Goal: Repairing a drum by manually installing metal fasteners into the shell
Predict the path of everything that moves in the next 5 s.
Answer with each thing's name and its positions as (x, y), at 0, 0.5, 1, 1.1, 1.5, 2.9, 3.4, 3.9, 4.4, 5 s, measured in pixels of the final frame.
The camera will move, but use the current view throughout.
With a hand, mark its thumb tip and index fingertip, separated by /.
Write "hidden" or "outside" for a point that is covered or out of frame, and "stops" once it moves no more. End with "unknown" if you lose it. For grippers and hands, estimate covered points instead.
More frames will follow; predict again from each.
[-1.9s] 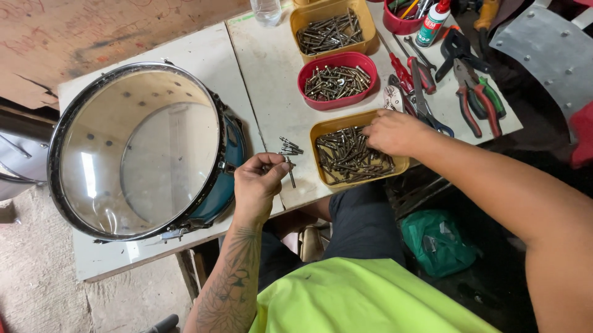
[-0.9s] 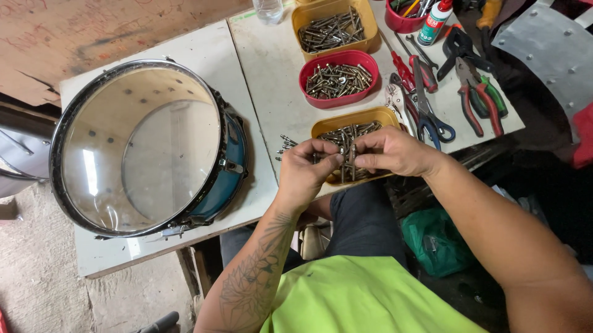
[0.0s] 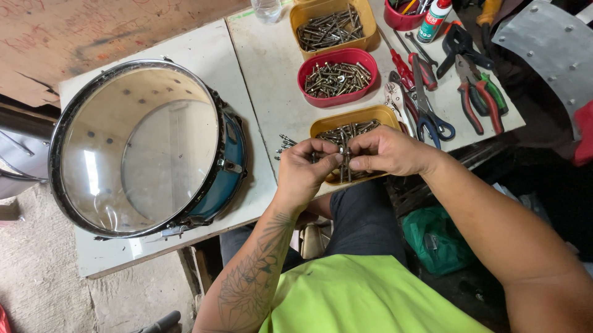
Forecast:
metal tension rod with washer: (342, 166) (341, 165) (335, 166) (334, 167) (339, 166) hidden hidden hidden (323, 157) (346, 160)
metal tension rod: (349, 166) (348, 165) (365, 164) (376, 168) (387, 171) (396, 135) hidden hidden hidden hidden
metal tension rod: hidden hidden hidden hidden hidden hidden hidden hidden (368, 139) (353, 159)
left hand: (341, 158)/(336, 149) (340, 158)/(335, 149) (333, 157)/(327, 149) (331, 158)/(326, 151) (339, 158)/(333, 150) (300, 175)/(299, 169) (303, 174)/(299, 177) (302, 168)/(298, 157) (319, 157)/(322, 144) (342, 150)/(340, 139)
right hand: (349, 162)/(347, 165) (348, 162)/(348, 166) (366, 161)/(357, 166) (378, 165)/(367, 172) (389, 172)/(377, 173) (393, 143)/(396, 120) (373, 144)/(378, 144) (374, 152)/(374, 143) (368, 141)/(363, 121) (354, 159)/(350, 140)

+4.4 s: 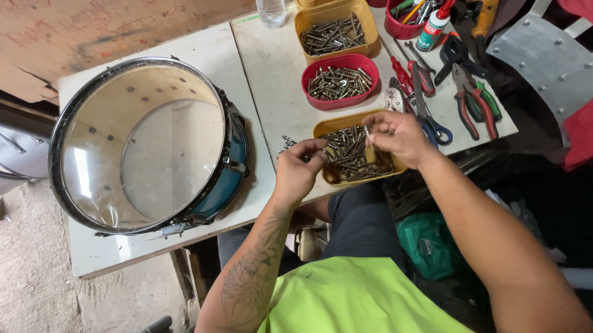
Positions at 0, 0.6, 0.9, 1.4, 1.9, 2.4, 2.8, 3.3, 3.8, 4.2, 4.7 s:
metal tension rod with washer: (325, 154) (349, 158) (339, 157) (326, 163) (323, 163) (333, 161) (346, 154) (345, 153) (324, 155) (314, 155) (322, 152)
metal tension rod: (369, 139) (356, 157) (380, 136) hidden hidden hidden hidden hidden hidden hidden hidden
metal tension rod: hidden hidden hidden hidden hidden (393, 164) (382, 174) (378, 175) hidden hidden hidden
left hand: (322, 155)/(324, 142) (345, 147)/(344, 137) (336, 148)/(333, 139) (324, 156)/(321, 146) (322, 158)/(319, 148) (331, 153)/(328, 142) (343, 145)/(338, 134) (341, 143)/(336, 133) (323, 148)/(317, 139) (312, 148)/(307, 140) (318, 146)/(314, 136)
right hand: (369, 141)/(364, 121) (357, 156)/(353, 138) (382, 127)/(370, 117) (364, 144)/(358, 147) (364, 149)/(371, 147) (372, 147)/(368, 150) (360, 154)/(358, 157) (355, 155)/(354, 157) (346, 143)/(350, 143) (366, 153)/(370, 150) (366, 138)/(365, 134)

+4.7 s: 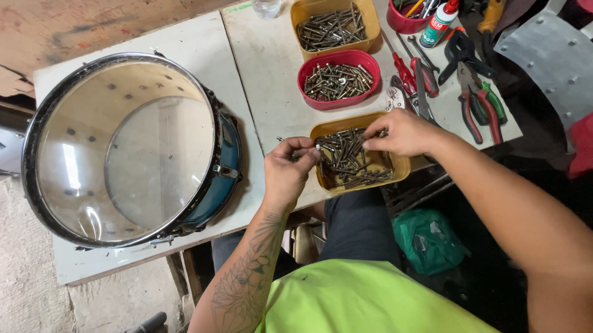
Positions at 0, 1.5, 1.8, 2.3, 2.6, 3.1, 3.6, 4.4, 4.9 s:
metal tension rod with washer: (320, 160) (312, 159) (315, 159) (320, 160) (332, 154) stops
metal tension rod: hidden hidden hidden (362, 135) (347, 148) (342, 148) (341, 149) (338, 151) (337, 151)
left hand: (316, 153)/(311, 142) (311, 152)/(304, 143) (312, 151)/(306, 142) (317, 153)/(311, 143) (330, 146)/(323, 137) (333, 143)/(325, 134) (333, 143)/(325, 133) (327, 144)/(319, 136) (327, 143)/(320, 135)
right hand: (367, 145)/(365, 139) (380, 144)/(380, 146) (370, 151)/(376, 153) (363, 135)/(363, 137) (349, 148)/(349, 150) (342, 151)/(341, 152) (341, 152)/(341, 154) stops

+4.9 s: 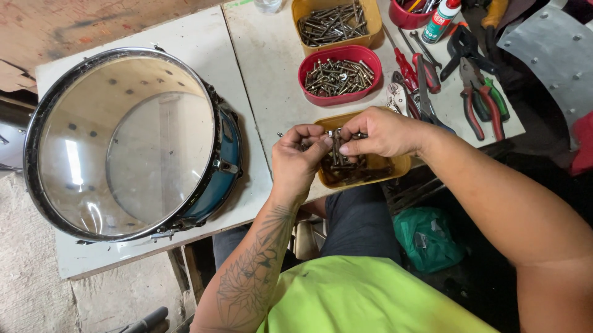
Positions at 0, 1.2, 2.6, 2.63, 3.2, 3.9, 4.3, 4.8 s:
metal tension rod with washer: (333, 149) (333, 149) hidden hidden (189, 173) (196, 163) hidden hidden
left hand: (328, 140)/(321, 131) (329, 140)/(322, 132) (322, 156)/(319, 146) (318, 156)/(316, 147) (174, 157)/(171, 149) (186, 165)/(182, 153) (214, 166)/(213, 158) (212, 172)/(216, 168)
right hand: (342, 154)/(342, 154) (342, 154)/(343, 154) (322, 160)/(323, 154) (320, 162)/(321, 155) (256, 198)/(265, 189) (308, 154)/(313, 142) (330, 165)/(333, 151) (299, 172)/(298, 166)

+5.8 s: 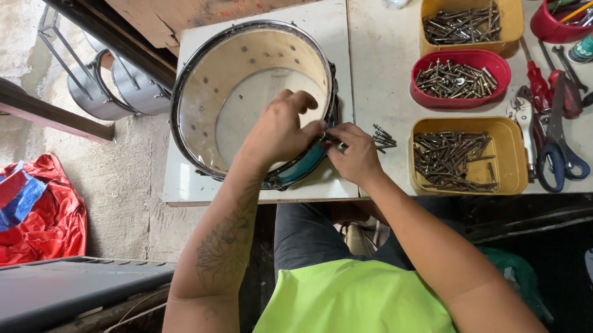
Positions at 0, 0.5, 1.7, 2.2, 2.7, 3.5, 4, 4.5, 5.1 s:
metal tension rod: hidden hidden hidden hidden hidden hidden (498, 138) (451, 146) hidden
left hand: (324, 125)/(314, 106) (318, 130)/(324, 117) (311, 133)/(323, 130) (335, 120)/(303, 126) (323, 131)/(314, 132) (329, 131)/(306, 141) (323, 138)/(321, 140) (332, 143)/(301, 146) (318, 142)/(308, 140)
right hand: (329, 144)/(325, 133) (326, 140)/(320, 136) (335, 151)/(333, 142) (340, 241)/(343, 236) unknown

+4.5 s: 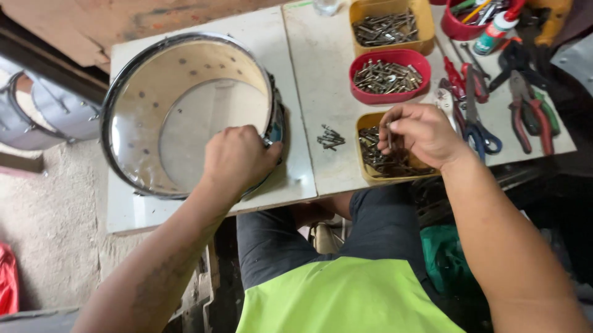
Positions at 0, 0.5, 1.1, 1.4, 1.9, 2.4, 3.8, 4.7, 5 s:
left hand: (281, 146)/(251, 153) (267, 147)/(257, 146) (231, 160)/(226, 136) (228, 177)/(216, 168) (253, 142)/(256, 129) (256, 129)/(255, 124) (242, 109)/(239, 108) (261, 151)/(266, 139) (262, 144)/(264, 141)
right hand: (392, 128)/(381, 123) (366, 154)/(368, 144) (278, 134)/(265, 134) (271, 144)/(265, 139) (277, 136)/(267, 127) (270, 151)/(272, 148) (266, 150)/(268, 143) (429, 148)/(414, 144) (406, 158)/(392, 153)

